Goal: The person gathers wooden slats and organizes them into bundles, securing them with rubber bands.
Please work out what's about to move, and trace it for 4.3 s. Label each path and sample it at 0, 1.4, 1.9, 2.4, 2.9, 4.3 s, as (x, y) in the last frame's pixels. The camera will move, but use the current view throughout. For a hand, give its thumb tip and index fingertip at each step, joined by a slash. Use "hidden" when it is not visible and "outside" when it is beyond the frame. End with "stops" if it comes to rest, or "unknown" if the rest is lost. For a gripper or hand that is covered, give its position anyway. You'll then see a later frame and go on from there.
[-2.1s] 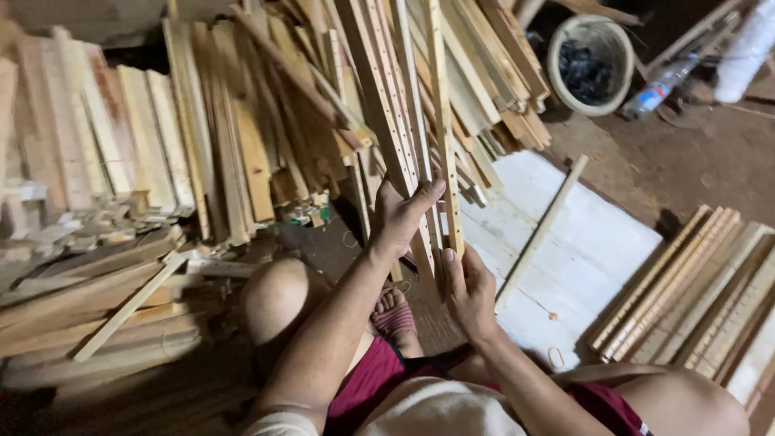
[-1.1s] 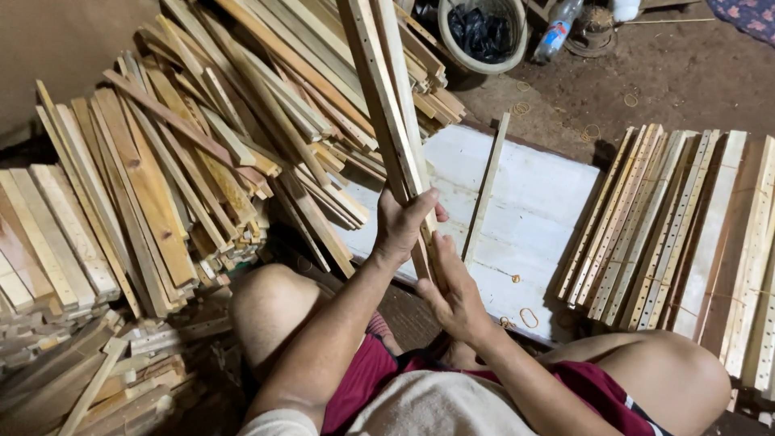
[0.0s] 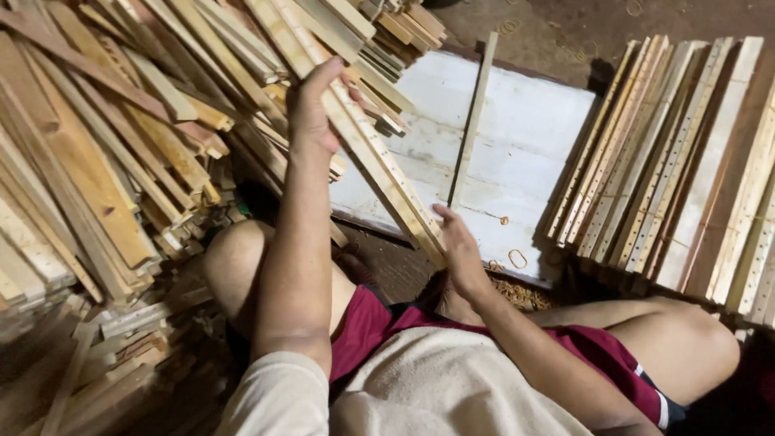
bundle of drilled wooden slats: (348, 124) (419, 268) (417, 264) (418, 259) (413, 277) (335, 83)
orange rubber band: hidden hidden (509, 198) (522, 205) (537, 212) hidden
left hand: (344, 65)/(345, 79) (461, 256)/(455, 243) (481, 254)/(466, 234) (465, 263)/(466, 246) (461, 269)/(458, 251) outside
right hand: (448, 218)/(436, 206) (509, 254)/(512, 252) (480, 191)/(488, 192) (486, 193)/(477, 201) (554, 173)/(536, 178) (430, 221)/(440, 200)

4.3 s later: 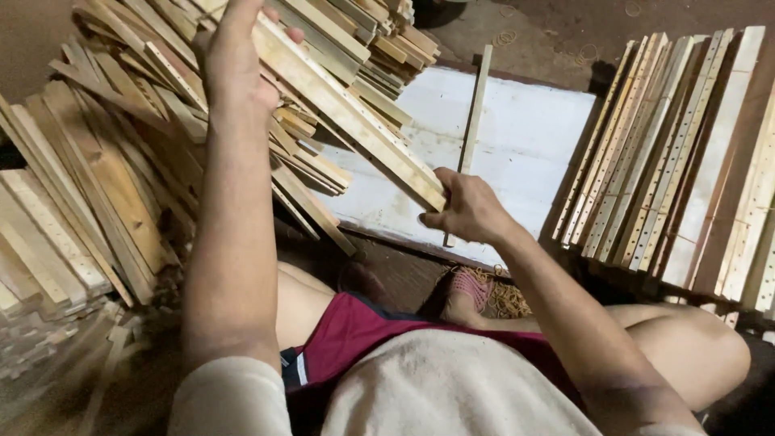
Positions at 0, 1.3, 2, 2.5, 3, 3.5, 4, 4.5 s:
bundle of drilled wooden slats: (321, 97) (392, 257) (399, 266) (399, 273) (400, 274) (397, 274) (403, 271) (443, 146)
orange rubber band: hidden (333, 364) (335, 371) (334, 373) (329, 376) (337, 375) (349, 348) hidden
orange rubber band: hidden hidden (467, 207) (466, 211) (479, 203) (447, 193) (472, 175) hidden
left hand: outside/(271, 8) (446, 209)/(439, 206) (454, 219)/(444, 219) (459, 225)/(447, 228) (458, 235)/(452, 235) (450, 231)/(447, 222) (450, 256)/(442, 253) outside/(474, 26)
right hand: (424, 221)/(433, 201) (498, 249)/(499, 247) (485, 195)/(475, 201) (490, 176)/(482, 178) (493, 175)/(492, 178) (499, 138)/(499, 139) (506, 116)/(499, 127) (423, 258)/(430, 232)

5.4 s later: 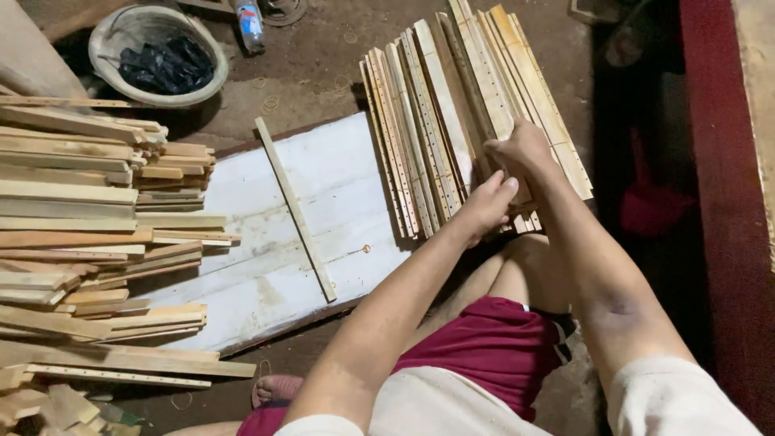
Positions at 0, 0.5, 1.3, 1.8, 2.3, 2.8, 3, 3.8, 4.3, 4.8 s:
pale drilled wooden slat: hidden hidden hidden hidden outside outside outside (171, 197) (262, 220) (227, 227)
left hand: (522, 176)/(506, 170) (469, 176)/(467, 179) (106, 212)/(124, 207) outside/(19, 257) outside/(25, 213) (43, 192)/(66, 197) (60, 189)/(78, 207) (202, 215)/(196, 211) (187, 212)/(186, 210) (41, 210)/(70, 208)
right hand: (487, 147)/(504, 139) (475, 124)/(499, 109) (226, 238)/(231, 234) (105, 173)/(119, 173) (114, 119)/(129, 119) (138, 154)/(157, 170) (145, 197)/(161, 214) (264, 246)/(271, 264) (312, 254)/(327, 254) (138, 142)/(149, 138)

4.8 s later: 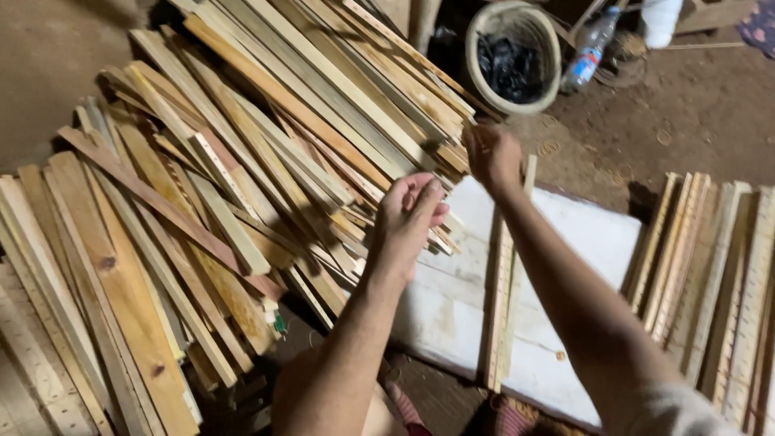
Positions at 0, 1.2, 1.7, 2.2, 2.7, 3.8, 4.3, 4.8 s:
thin brown wooden slat: (412, 61) (505, 164) (503, 264) (486, 284) stops
bunch of grey and tan wooden slats: hidden hidden hidden hidden (414, 61) (379, 131) (370, 165) (369, 165)
left hand: (438, 183)/(432, 181) (512, 230)/(493, 194) (498, 272)/(476, 249) (491, 279)/(470, 246) (460, 290)/(468, 275) (421, 141)/(408, 155) (406, 167)/(387, 166) (401, 171)/(383, 166)

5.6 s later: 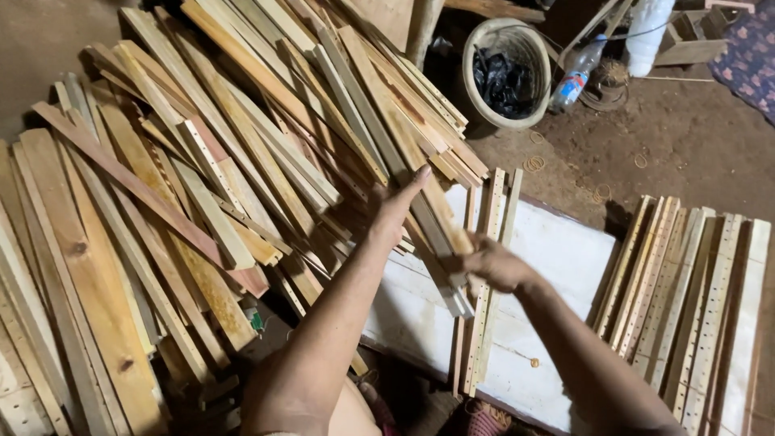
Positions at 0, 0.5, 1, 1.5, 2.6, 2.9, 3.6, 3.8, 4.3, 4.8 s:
bunch of grey and tan wooden slats: (400, 170) (445, 202) (502, 275) (488, 289) (468, 282) (468, 282) (468, 282) (468, 282) (468, 282) hidden
bunch of whitish wooden slats: hidden hidden hidden hidden (360, 123) (360, 123) (339, 102) (337, 113) (419, 213) (486, 281)
left hand: (424, 177)/(399, 188) (474, 241)/(446, 216) (503, 321)/(464, 288) (497, 319)/(445, 292) (455, 274)/(444, 267) (390, 201)/(383, 199) (375, 170)/(369, 183) (378, 171)/(363, 185) (446, 236)/(414, 221) (506, 314)/(458, 282)
right hand: (452, 269)/(446, 249) (453, 358)/(477, 341) (447, 387)/(460, 395) (442, 400)/(461, 403) (460, 267)/(469, 261) (399, 182)/(432, 160) (378, 193)/(395, 178) (384, 207)/(397, 194) (432, 360)/(442, 326) (454, 350)/(483, 325)

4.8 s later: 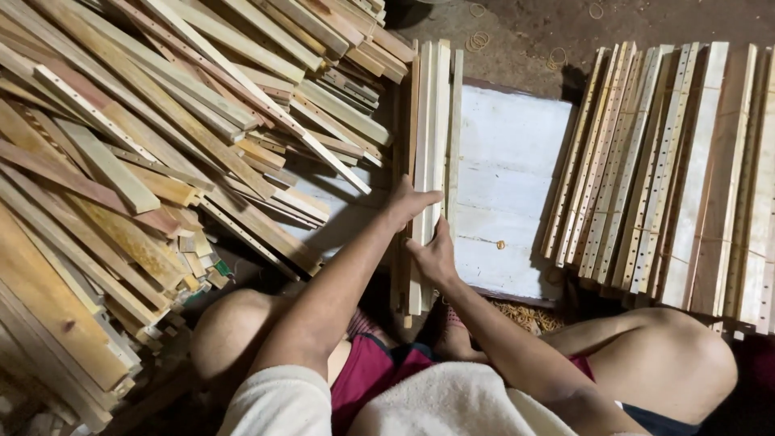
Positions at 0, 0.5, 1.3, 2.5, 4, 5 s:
bunch of whitish wooden slats: (429, 170) (432, 157) (436, 155) (435, 163) stops
bunch of tan and reddish wooden slats: hidden hidden hidden outside (324, 92) (473, 163)
left hand: (449, 196)/(405, 178) (441, 185)/(410, 175) (418, 176)/(394, 172) (310, 107)/(306, 110) (370, 162)/(358, 169) (491, 250)/(456, 225)
right hand: (409, 243)/(436, 215) (402, 232)/(430, 219) (427, 191)/(450, 180) (292, 72)/(331, 16) (348, 202)/(372, 196) (469, 198)/(472, 204)

